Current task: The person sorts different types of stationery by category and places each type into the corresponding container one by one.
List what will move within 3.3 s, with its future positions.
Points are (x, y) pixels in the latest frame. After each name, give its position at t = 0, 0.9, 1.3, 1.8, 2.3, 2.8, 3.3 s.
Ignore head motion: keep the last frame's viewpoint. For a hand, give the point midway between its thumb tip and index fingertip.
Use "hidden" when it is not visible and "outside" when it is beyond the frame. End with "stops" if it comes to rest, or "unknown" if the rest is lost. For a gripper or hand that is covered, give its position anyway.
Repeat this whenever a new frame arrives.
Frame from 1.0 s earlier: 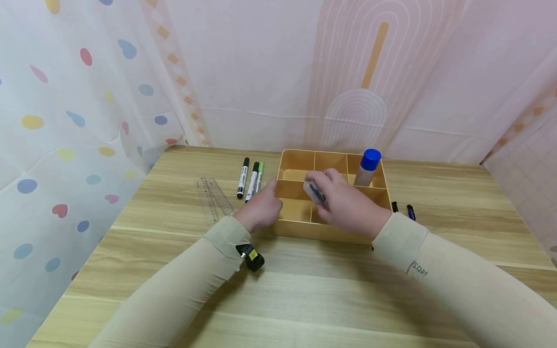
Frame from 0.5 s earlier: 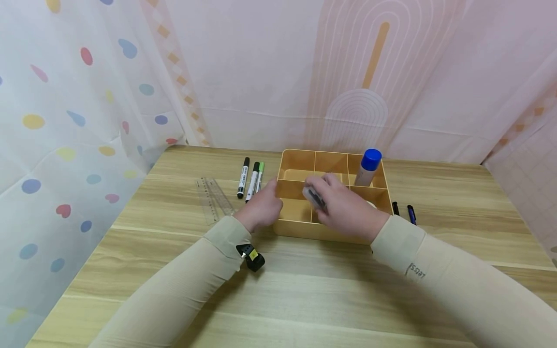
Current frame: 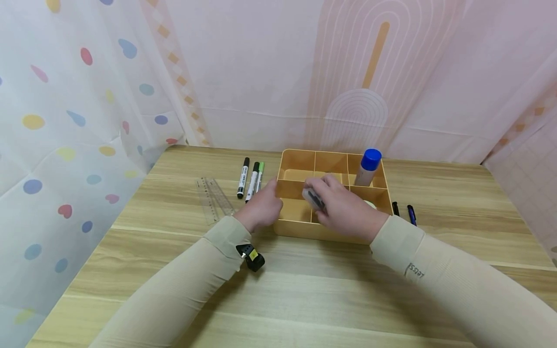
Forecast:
right hand: (296, 200) (297, 202) (297, 201) (298, 200) (296, 199) (297, 196) (312, 183)

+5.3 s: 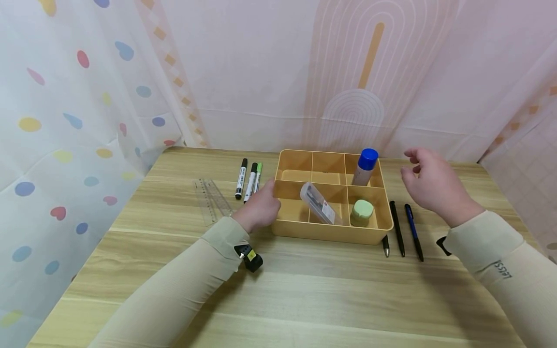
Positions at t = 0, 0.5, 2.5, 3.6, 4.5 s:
blue and black pen: (414, 233) (414, 233) hidden hidden (419, 198)
right hand: (390, 161) (393, 174) unknown

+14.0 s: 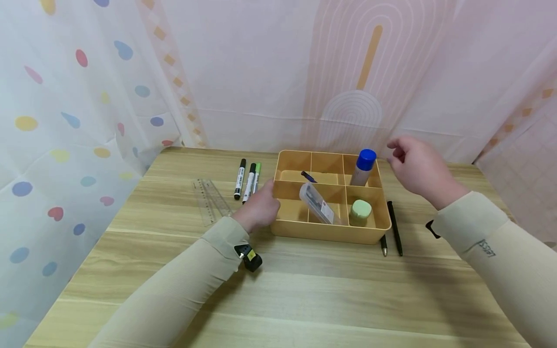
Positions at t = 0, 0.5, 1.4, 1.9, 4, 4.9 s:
black pen: (395, 228) (395, 228) (395, 228) (395, 228) (404, 229) (412, 202)
right hand: (374, 154) (384, 167) (380, 193) (379, 202) (381, 202) (388, 176)

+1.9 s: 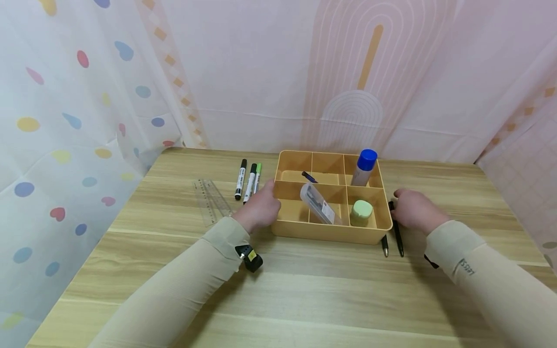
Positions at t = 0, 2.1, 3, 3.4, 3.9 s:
black pen: (397, 230) (405, 229) (413, 202) (413, 185) (409, 176)
right hand: (380, 202) (382, 202) (389, 176) (390, 161) (387, 152)

